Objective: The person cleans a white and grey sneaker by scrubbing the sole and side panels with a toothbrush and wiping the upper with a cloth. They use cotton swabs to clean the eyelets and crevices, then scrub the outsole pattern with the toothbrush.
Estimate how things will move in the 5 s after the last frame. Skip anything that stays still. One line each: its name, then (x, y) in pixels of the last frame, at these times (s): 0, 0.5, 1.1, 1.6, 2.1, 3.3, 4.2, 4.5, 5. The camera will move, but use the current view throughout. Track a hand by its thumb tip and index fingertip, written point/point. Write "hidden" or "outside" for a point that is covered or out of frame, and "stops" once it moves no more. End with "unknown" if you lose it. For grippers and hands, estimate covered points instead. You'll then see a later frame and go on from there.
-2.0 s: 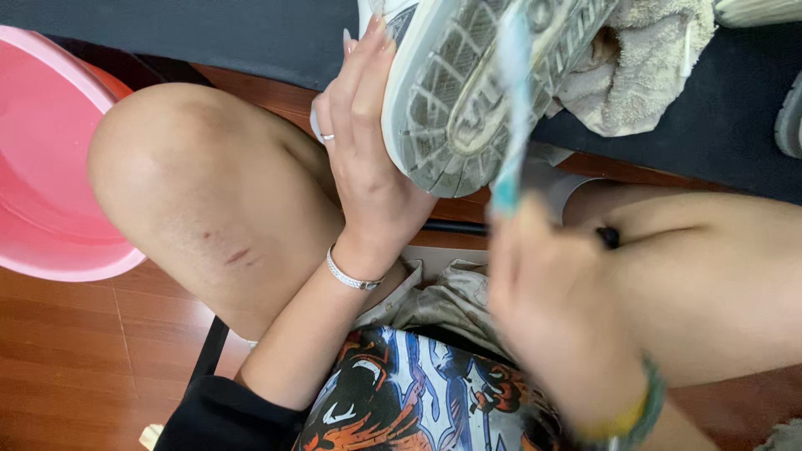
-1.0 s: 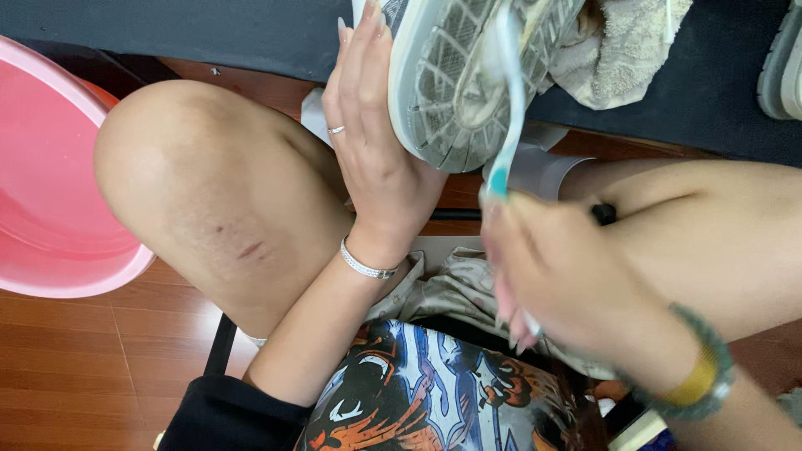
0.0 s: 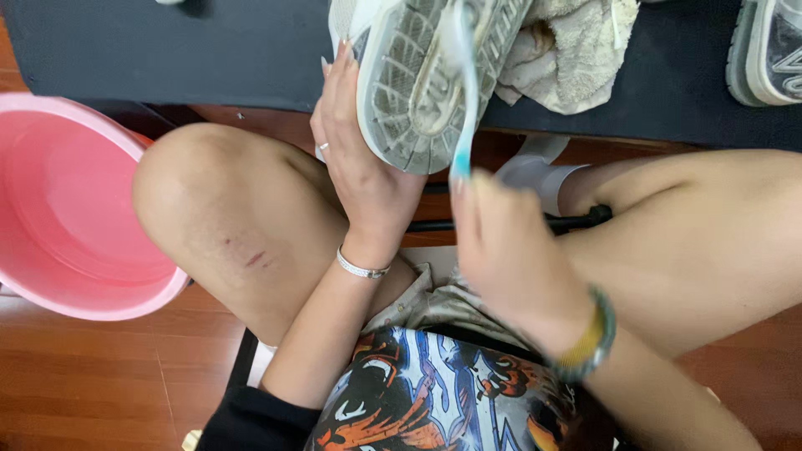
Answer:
white and grey sneaker: (445, 44) (453, 30) (444, 12) (456, 11) outside outside outside outside outside
white and teal toothbrush: (465, 148) (461, 192) (446, 207) (493, 166) (550, 97) outside outside outside (589, 5)
left hand: (435, 114)/(352, 63) (432, 111)/(353, 60) (429, 109)/(347, 55) (424, 112)/(355, 55) (393, 88)/(327, 14) (400, 87)/outside (399, 79)/outside (401, 83)/outside (403, 77)/outside
right hand: (457, 196)/(463, 217) (460, 211)/(469, 229) (448, 217)/(459, 234) (488, 189)/(505, 208) (554, 101)/(565, 120) outside/(571, 16) outside/(575, 9) outside/(570, 13) (609, 6)/(593, 29)

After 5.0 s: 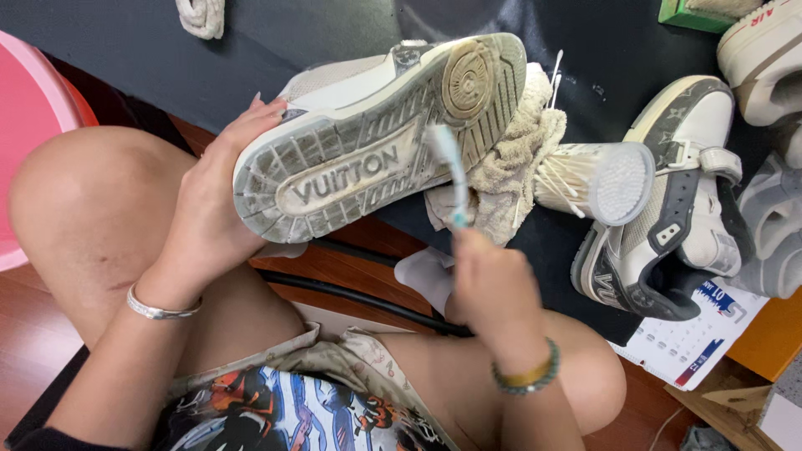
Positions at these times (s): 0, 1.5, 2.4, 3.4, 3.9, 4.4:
white and teal toothbrush: (460, 213) (422, 210) (443, 225) (430, 211) (473, 175) (444, 211)
right hand: (468, 223)/(460, 226) (422, 228)/(419, 244) (442, 230)/(433, 246) (433, 217)/(423, 234) (456, 197)/(444, 219) (446, 209)/(443, 234)

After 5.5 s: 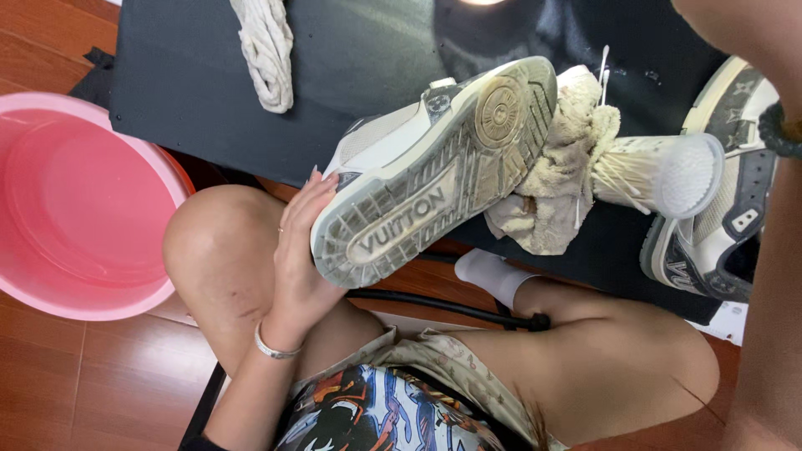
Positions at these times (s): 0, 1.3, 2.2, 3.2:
white and grey sneaker: (435, 169) (438, 159) (439, 190) (409, 191)
white and teal toothbrush: hidden (655, 70) (559, 211) (536, 260)
left hand: (376, 251)/(334, 194) (396, 256)/(326, 208) (387, 269)/(332, 209) (345, 245)/(336, 166)
right hand: (675, 11)/(693, 35) (676, 46)/(648, 66) (562, 244)/(573, 213) (537, 274)/(558, 241)

